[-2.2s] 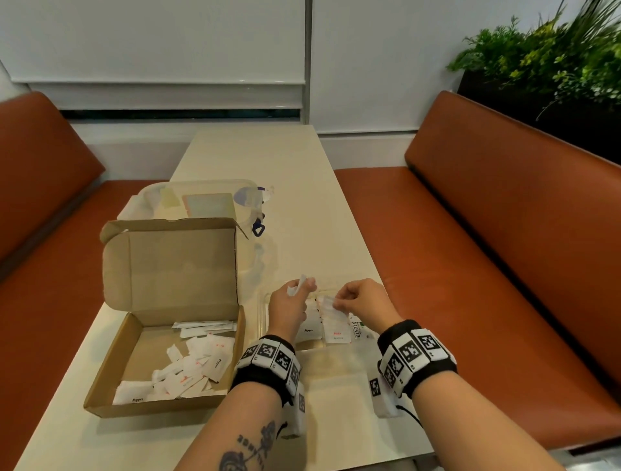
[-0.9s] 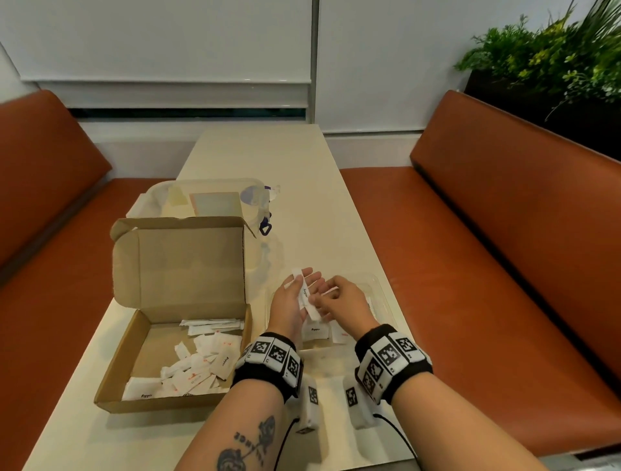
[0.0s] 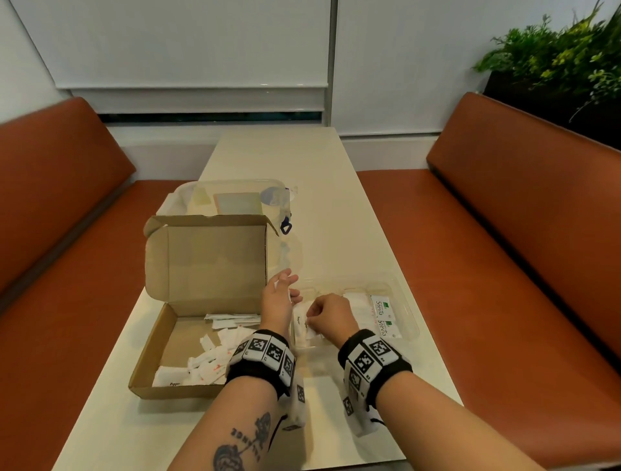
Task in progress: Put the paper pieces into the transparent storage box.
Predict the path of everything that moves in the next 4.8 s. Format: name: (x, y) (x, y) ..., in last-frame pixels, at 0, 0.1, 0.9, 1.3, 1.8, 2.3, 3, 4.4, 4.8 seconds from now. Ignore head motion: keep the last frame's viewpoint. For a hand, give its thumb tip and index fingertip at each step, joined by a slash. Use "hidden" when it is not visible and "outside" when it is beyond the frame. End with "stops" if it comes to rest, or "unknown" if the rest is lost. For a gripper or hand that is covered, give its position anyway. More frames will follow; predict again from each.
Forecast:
small white packets with red print: (278, 283) (279, 283) (307, 300) (344, 295) (359, 296) (353, 298) (354, 307) (352, 305) (360, 309)
left hand: (283, 274)/(291, 270) (284, 274)/(291, 270) (307, 277)/(317, 271) (346, 295)/(347, 286) (341, 288)/(346, 282) (348, 290)/(352, 290) (342, 303)/(348, 290) (346, 297)/(342, 276) (354, 303)/(354, 297)
right hand: (314, 320)/(308, 321) (311, 320)/(306, 320) (315, 289)/(316, 287) (353, 289)/(355, 290) (377, 290)/(378, 292) (358, 292)/(365, 291) (363, 329)/(366, 331) (355, 296)/(357, 285) (365, 307)/(362, 292)

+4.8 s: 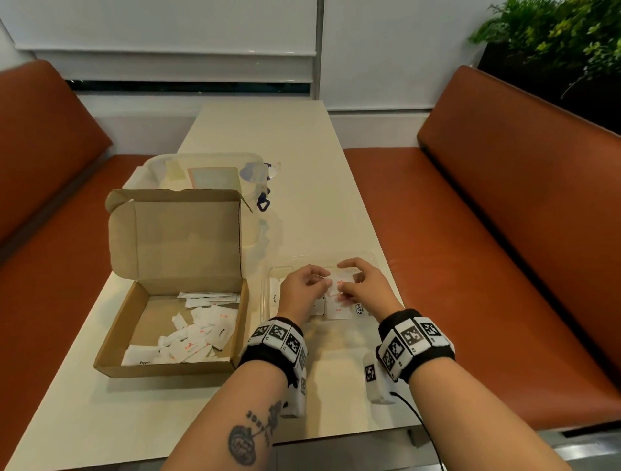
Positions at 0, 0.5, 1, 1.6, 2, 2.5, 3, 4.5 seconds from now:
bunch of white paper packets: (190, 340) (190, 340) (190, 340) (190, 340) (190, 340) (201, 332) (199, 333) (186, 289)
left hand: (330, 281)/(330, 275) (321, 288)/(329, 280) (321, 289)/(328, 281) (301, 257)/(304, 258) (193, 308)/(186, 299) (208, 353)/(222, 312) (196, 351)/(206, 330) (200, 278)/(207, 278)
right hand: (341, 285)/(339, 270) (341, 306)/(342, 308) (339, 313)/(349, 305) (302, 271)/(317, 278) (214, 308)/(206, 312) (209, 321)/(207, 309) (217, 313)/(212, 313) (217, 282)/(215, 282)

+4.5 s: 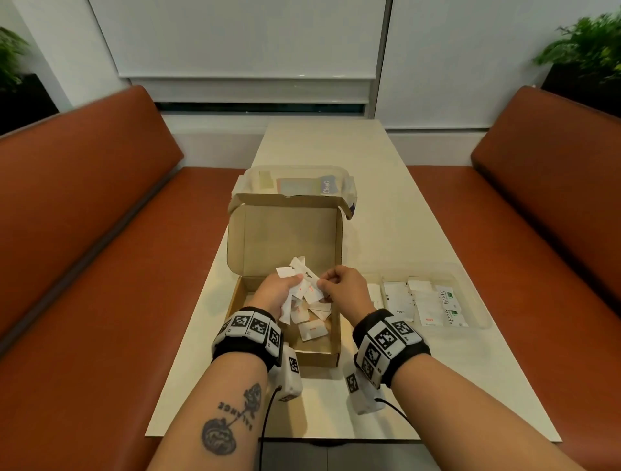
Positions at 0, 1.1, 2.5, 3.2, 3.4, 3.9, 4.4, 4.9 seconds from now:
bunch of white paper packets: (295, 285) (349, 259) (367, 257) (362, 259) (365, 258) (390, 266) (414, 266) (405, 269)
narrow white paper sachet: (310, 275) (398, 254) (393, 290) (368, 304) (368, 303) hidden hidden hidden
small white packet with red print: hidden hidden hidden hidden hidden (401, 282) (432, 284) (428, 293)
left hand: (301, 277)/(305, 278) (362, 259)/(350, 255) (372, 250)/(364, 247) (365, 256)/(362, 248) (367, 256)/(363, 248) (388, 264)/(387, 256) (419, 270)/(414, 261) (408, 267)/(403, 261)
right hand: (319, 281)/(318, 281) (407, 244)/(408, 239) (394, 283)/(397, 281) (368, 306)/(368, 291) (367, 308)/(368, 294) (402, 275)/(405, 268) (438, 277)/(434, 271) (435, 288)/(435, 286)

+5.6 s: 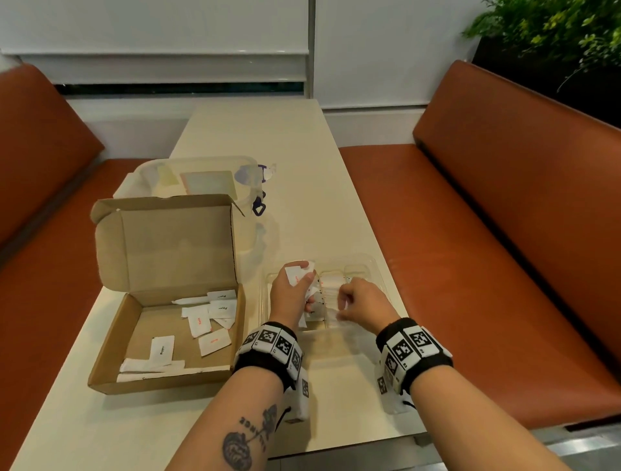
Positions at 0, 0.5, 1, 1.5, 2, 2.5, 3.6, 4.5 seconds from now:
small white packet with red print: hidden hidden (312, 289) (320, 282) (328, 285) (331, 285) (332, 301) hidden
left hand: (310, 272)/(308, 266) (311, 273)/(310, 266) (304, 272)/(313, 266) (303, 272)/(308, 266) (318, 274)/(310, 266) (326, 277)/(316, 270) (308, 271)/(310, 270) (316, 266)/(319, 264)
right hand: (339, 318)/(342, 311) (338, 321)/(345, 306) (325, 284)/(337, 294) (327, 273)/(332, 278) (330, 283)/(329, 278) (324, 277)/(326, 259) (342, 322)/(346, 311) (317, 258)/(323, 273)

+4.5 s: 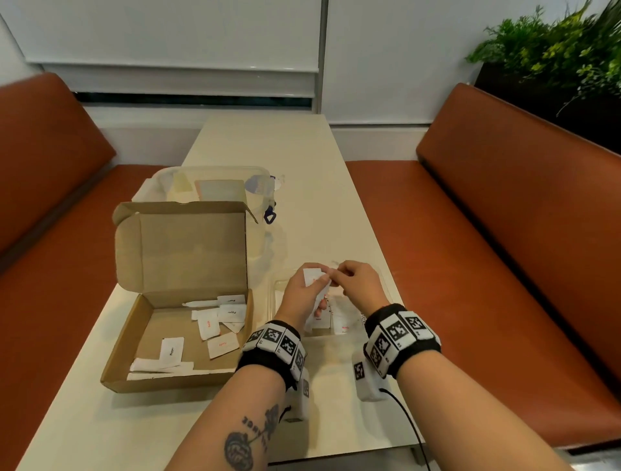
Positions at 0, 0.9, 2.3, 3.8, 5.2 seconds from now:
bunch of white paper packets: (314, 282) (291, 261) (259, 278) (318, 281) (305, 285)
narrow white paper sachet: (327, 277) (320, 285) (290, 317) hidden hidden
small white paper packet: hidden hidden hidden (336, 277) (340, 306)
left hand: (325, 274)/(327, 272) (309, 260)/(304, 255) (266, 270)/(270, 265) (330, 275)/(330, 276) (312, 278)/(318, 275)
right hand: (326, 266)/(332, 280) (333, 277)/(329, 278) (296, 302)/(287, 302) (337, 277)/(340, 283) (352, 320)/(348, 321)

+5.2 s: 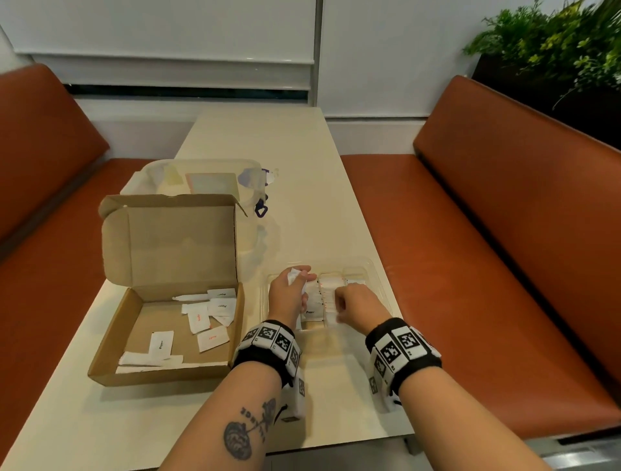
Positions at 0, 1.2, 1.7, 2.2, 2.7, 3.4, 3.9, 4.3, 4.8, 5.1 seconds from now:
bunch of white paper packets: (296, 279) (287, 271) (268, 264) (277, 256) (276, 255) (266, 265) (271, 261) (259, 263) (265, 265) (282, 261)
narrow white paper sachet: hidden (297, 287) (303, 281) (303, 264) (301, 273) (311, 261) (305, 287) (278, 308) hidden hidden
narrow white paper sachet: hidden hidden hidden hidden hidden hidden hidden hidden (277, 284) (292, 278)
left hand: (303, 272)/(309, 269) (288, 267)/(294, 258) (268, 267)/(271, 251) (294, 247)/(289, 255) (293, 244)/(291, 255) (284, 256)/(281, 265) (289, 260)/(287, 258) (269, 257)/(274, 256) (264, 264)/(273, 256) (280, 261)/(288, 249)
right hand: (343, 314)/(339, 315) (296, 287)/(306, 286) (316, 277)/(314, 270) (298, 269)/(305, 265) (300, 264)/(302, 265) (304, 268)/(309, 263) (300, 278)/(301, 278) (291, 293)/(281, 295) (294, 275)/(292, 276) (291, 283)/(296, 276)

